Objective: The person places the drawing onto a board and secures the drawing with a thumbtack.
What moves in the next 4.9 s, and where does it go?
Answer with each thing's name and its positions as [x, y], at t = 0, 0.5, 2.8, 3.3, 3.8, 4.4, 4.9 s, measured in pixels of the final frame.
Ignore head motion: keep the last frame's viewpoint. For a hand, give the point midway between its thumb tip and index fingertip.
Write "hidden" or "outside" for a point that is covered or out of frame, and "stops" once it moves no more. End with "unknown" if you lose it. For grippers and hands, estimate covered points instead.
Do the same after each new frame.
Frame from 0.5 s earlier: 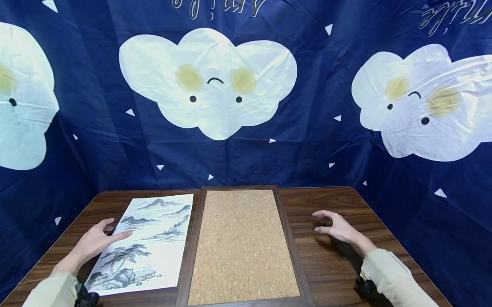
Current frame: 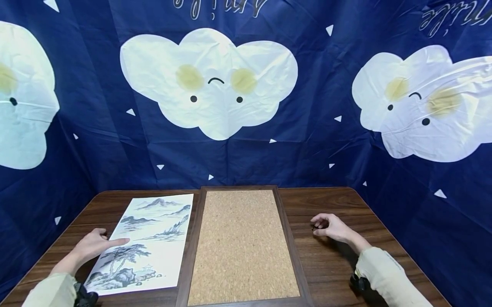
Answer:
ink landscape drawing: [148, 240] [148, 239] hidden hidden [179, 216] [215, 219] [236, 228]

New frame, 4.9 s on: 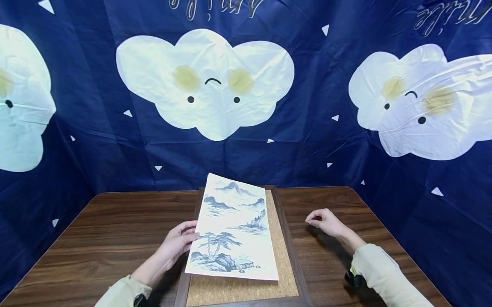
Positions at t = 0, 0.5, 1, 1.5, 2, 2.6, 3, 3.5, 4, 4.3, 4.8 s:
ink landscape drawing: [234, 229] [240, 235] [242, 241] [242, 244] stops
small dark thumbtack: [305, 223] [300, 224] [298, 224] [295, 224] [293, 225] [288, 226] [278, 220] [258, 213] [244, 208] [241, 206] [237, 205]
left hand: [192, 230] [199, 240] [200, 245] [200, 250] [195, 241] [184, 243] stops
right hand: [302, 223] [296, 224] [294, 225] [291, 225] [289, 226] [284, 226] [272, 221] [253, 213] [238, 209] [235, 207] [229, 205]

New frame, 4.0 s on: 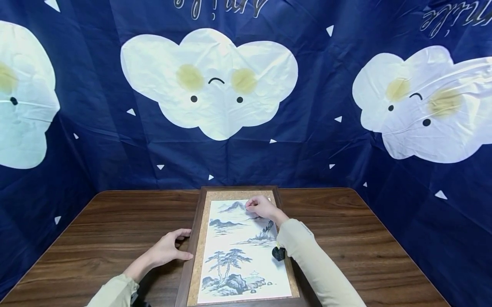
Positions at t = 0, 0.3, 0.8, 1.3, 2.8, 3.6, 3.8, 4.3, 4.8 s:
small dark thumbtack: [246, 208] [242, 206] [238, 205] stops
right hand: [239, 209] [236, 207] [231, 205] stops

